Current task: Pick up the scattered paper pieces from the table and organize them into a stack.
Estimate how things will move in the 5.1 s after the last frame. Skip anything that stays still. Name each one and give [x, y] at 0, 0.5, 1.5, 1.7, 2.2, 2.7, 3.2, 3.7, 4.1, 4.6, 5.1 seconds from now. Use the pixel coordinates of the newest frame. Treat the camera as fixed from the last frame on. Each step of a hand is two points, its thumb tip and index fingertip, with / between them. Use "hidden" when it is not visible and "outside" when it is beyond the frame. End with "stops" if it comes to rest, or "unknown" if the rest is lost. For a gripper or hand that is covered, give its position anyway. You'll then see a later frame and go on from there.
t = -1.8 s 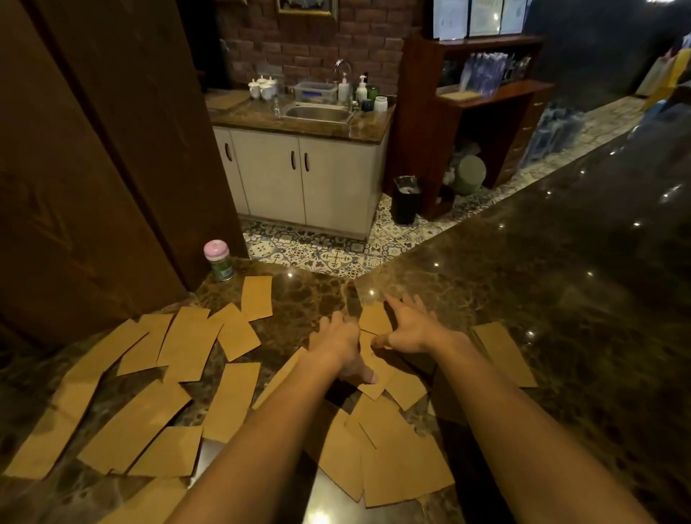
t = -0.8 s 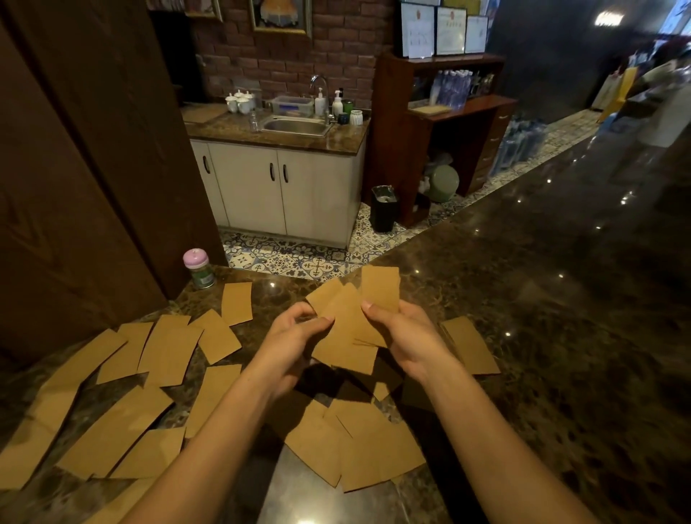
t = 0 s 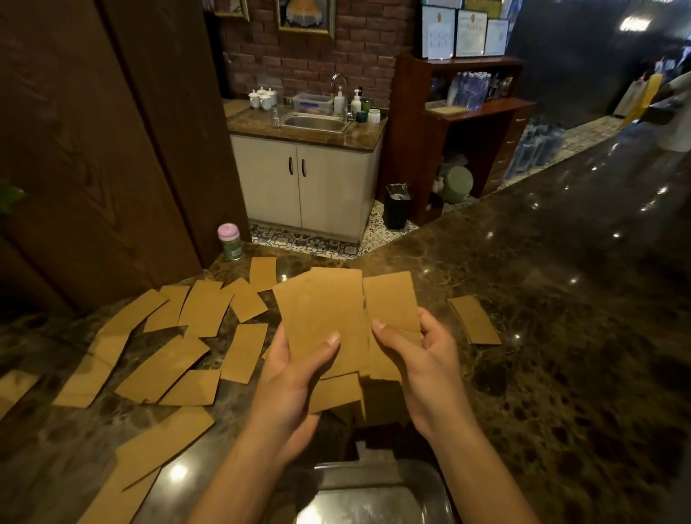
bunch of brown cardboard pieces: [345, 326] [332, 355] [336, 354] [336, 356] [323, 389] [326, 369] [302, 370] [335, 362] [331, 362] [310, 357] [295, 361]
left hand: [338, 340]/[325, 305] [339, 364]/[322, 321] [329, 363]/[299, 326] [326, 364]/[304, 331] [332, 383]/[320, 342] [338, 373]/[310, 333] [301, 348]/[277, 317] [330, 370]/[313, 334] [323, 368]/[307, 322] [306, 342]/[322, 339] [309, 367]/[286, 334]
right hand: [376, 327]/[382, 306] [376, 338]/[361, 321] [388, 341]/[385, 323] [388, 341]/[384, 320] [397, 421]/[365, 408] [370, 358]/[357, 337] [347, 411]/[340, 406] [386, 369]/[375, 341] [376, 366]/[367, 332] [382, 372]/[366, 345] [414, 427]/[374, 411]

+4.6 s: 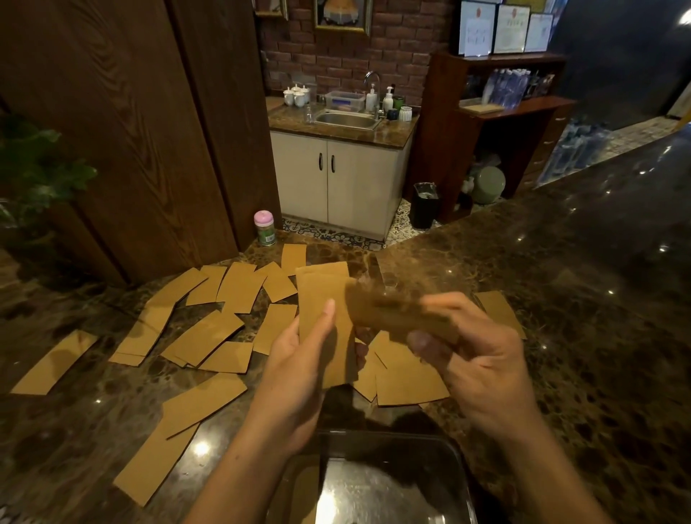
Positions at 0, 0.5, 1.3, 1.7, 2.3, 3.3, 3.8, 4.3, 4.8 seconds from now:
bunch of brown cardboard pieces: [345, 319] [331, 324] [348, 323] [362, 324] [368, 317] [375, 331] [369, 326] [383, 328] [381, 322]
left hand: [340, 308]/[354, 309] [342, 331]/[321, 304] [340, 320]/[323, 292] [333, 313]/[342, 294] [349, 329]/[344, 305] [362, 358]/[355, 319] [339, 334]/[334, 307] [343, 317]/[372, 323] [362, 329]/[351, 291]
right hand: [411, 336]/[398, 309] [438, 390]/[401, 372] [396, 348]/[379, 329] [404, 322]/[390, 296] [409, 309]/[401, 280] [434, 313]/[411, 293] [417, 328]/[408, 302] [412, 327]/[401, 298] [411, 309]/[400, 283]

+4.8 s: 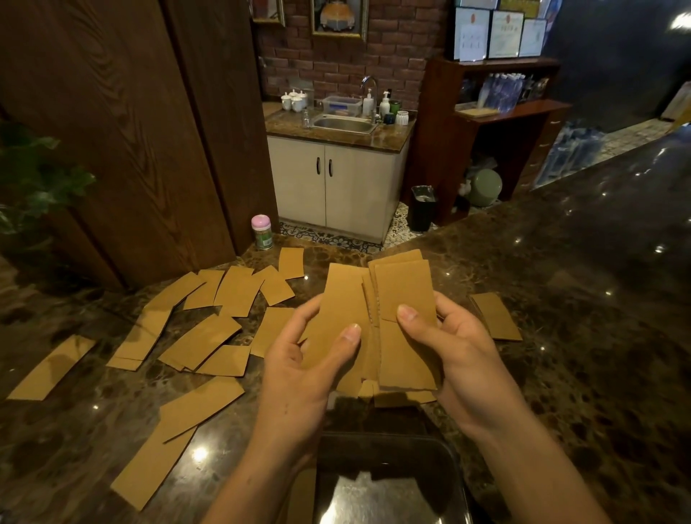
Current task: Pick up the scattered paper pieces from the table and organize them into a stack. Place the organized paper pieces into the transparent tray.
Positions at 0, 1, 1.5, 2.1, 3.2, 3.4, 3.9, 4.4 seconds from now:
bunch of brown cardboard pieces: [375, 324] [372, 325] [373, 343] [366, 353] [361, 379] [340, 406] outside outside
left hand: [355, 330]/[345, 294] [328, 322]/[319, 306] [342, 316]/[363, 296] [346, 314]/[376, 280] [379, 335]/[387, 299] [336, 353]/[365, 320] outside/[239, 487] outside/[244, 486]
right hand: [404, 311]/[393, 285] [391, 326]/[385, 292] [384, 329]/[378, 298] [335, 422]/[362, 336] [362, 484]/[365, 364] [337, 495]/[340, 379] outside/[317, 522] outside/[272, 499]

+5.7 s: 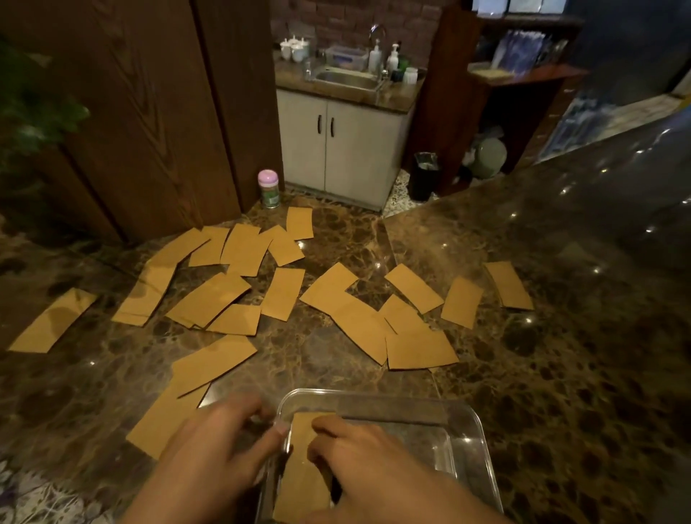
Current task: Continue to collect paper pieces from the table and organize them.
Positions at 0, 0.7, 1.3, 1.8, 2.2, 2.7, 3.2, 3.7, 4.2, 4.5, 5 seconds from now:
bunch of brown cardboard pieces: [302, 470] [382, 447] stops
bunch of brown cardboard pieces: [391, 330] [389, 331] [385, 320] [391, 297] [398, 288] [387, 282] [380, 279] [391, 300] [397, 289] stops
left hand: [293, 428]/[282, 420] [359, 344]/[382, 295] [366, 321]/[365, 304] [395, 257]/[406, 243] [417, 273]/[410, 228] [411, 280]/[393, 230] [398, 291]/[376, 231] [416, 297]/[399, 241] [415, 288]/[390, 244] [382, 265]/[379, 238] [401, 290]/[384, 257]
right hand: [314, 487]/[311, 448] [403, 359]/[420, 313] [404, 322]/[425, 306] [420, 260]/[420, 256] [429, 250]/[434, 230] [436, 263]/[454, 212] [434, 283]/[465, 221] [418, 336]/[451, 344] [438, 298]/[432, 270] [453, 279]/[453, 255] [444, 279]/[444, 262]

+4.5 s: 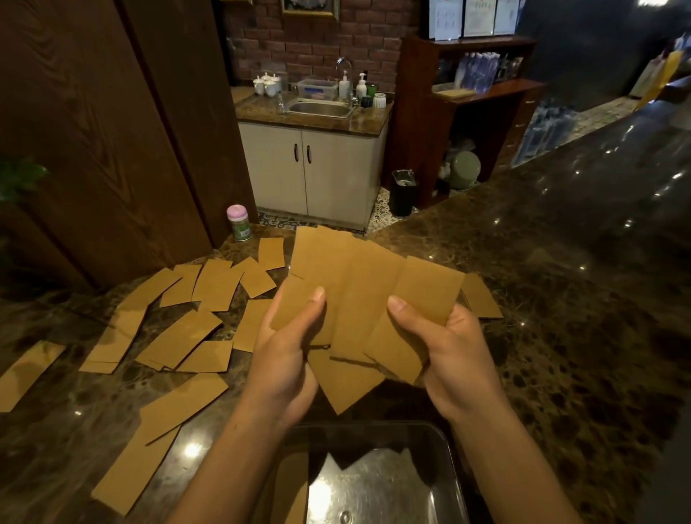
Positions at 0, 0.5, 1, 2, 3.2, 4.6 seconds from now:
bunch of brown cardboard pieces: [360, 308] [355, 314] [356, 319] [340, 326] [353, 329] [362, 322]
left hand: [323, 296]/[323, 269] [340, 320]/[328, 287] [341, 319]/[329, 293] [337, 335]/[322, 300] [346, 328]/[330, 307] [354, 332]/[350, 301]
right hand: [395, 303]/[395, 279] [385, 304]/[386, 287] [386, 301]/[387, 284] [397, 360]/[389, 339] [377, 322]/[380, 320] [387, 305]/[376, 283]

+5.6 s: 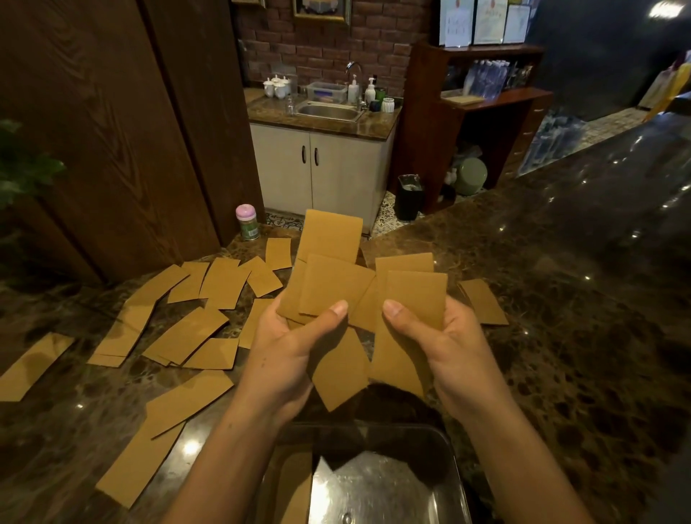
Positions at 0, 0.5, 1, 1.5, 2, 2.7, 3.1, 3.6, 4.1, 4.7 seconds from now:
bunch of brown cardboard pieces: [362, 308] [362, 308] [369, 313] [375, 300] [384, 320] [376, 335] [389, 327] [387, 317] [379, 322] [361, 325]
left hand: [344, 311]/[337, 281] [341, 310]/[331, 282] [355, 320]/[347, 292] [328, 279]/[349, 267] [366, 320]/[373, 284] [357, 291]/[359, 281] [366, 313]/[375, 289] [353, 301]/[356, 285] [351, 288]/[376, 285] [340, 276]/[370, 251]
right hand: [394, 304]/[390, 283] [402, 304]/[392, 286] [392, 305]/[388, 290] [418, 281]/[417, 253] [396, 286]/[390, 261] [386, 313]/[377, 292] [395, 304]/[389, 282] [408, 292]/[401, 272] [382, 303]/[375, 282] [346, 311]/[388, 244]

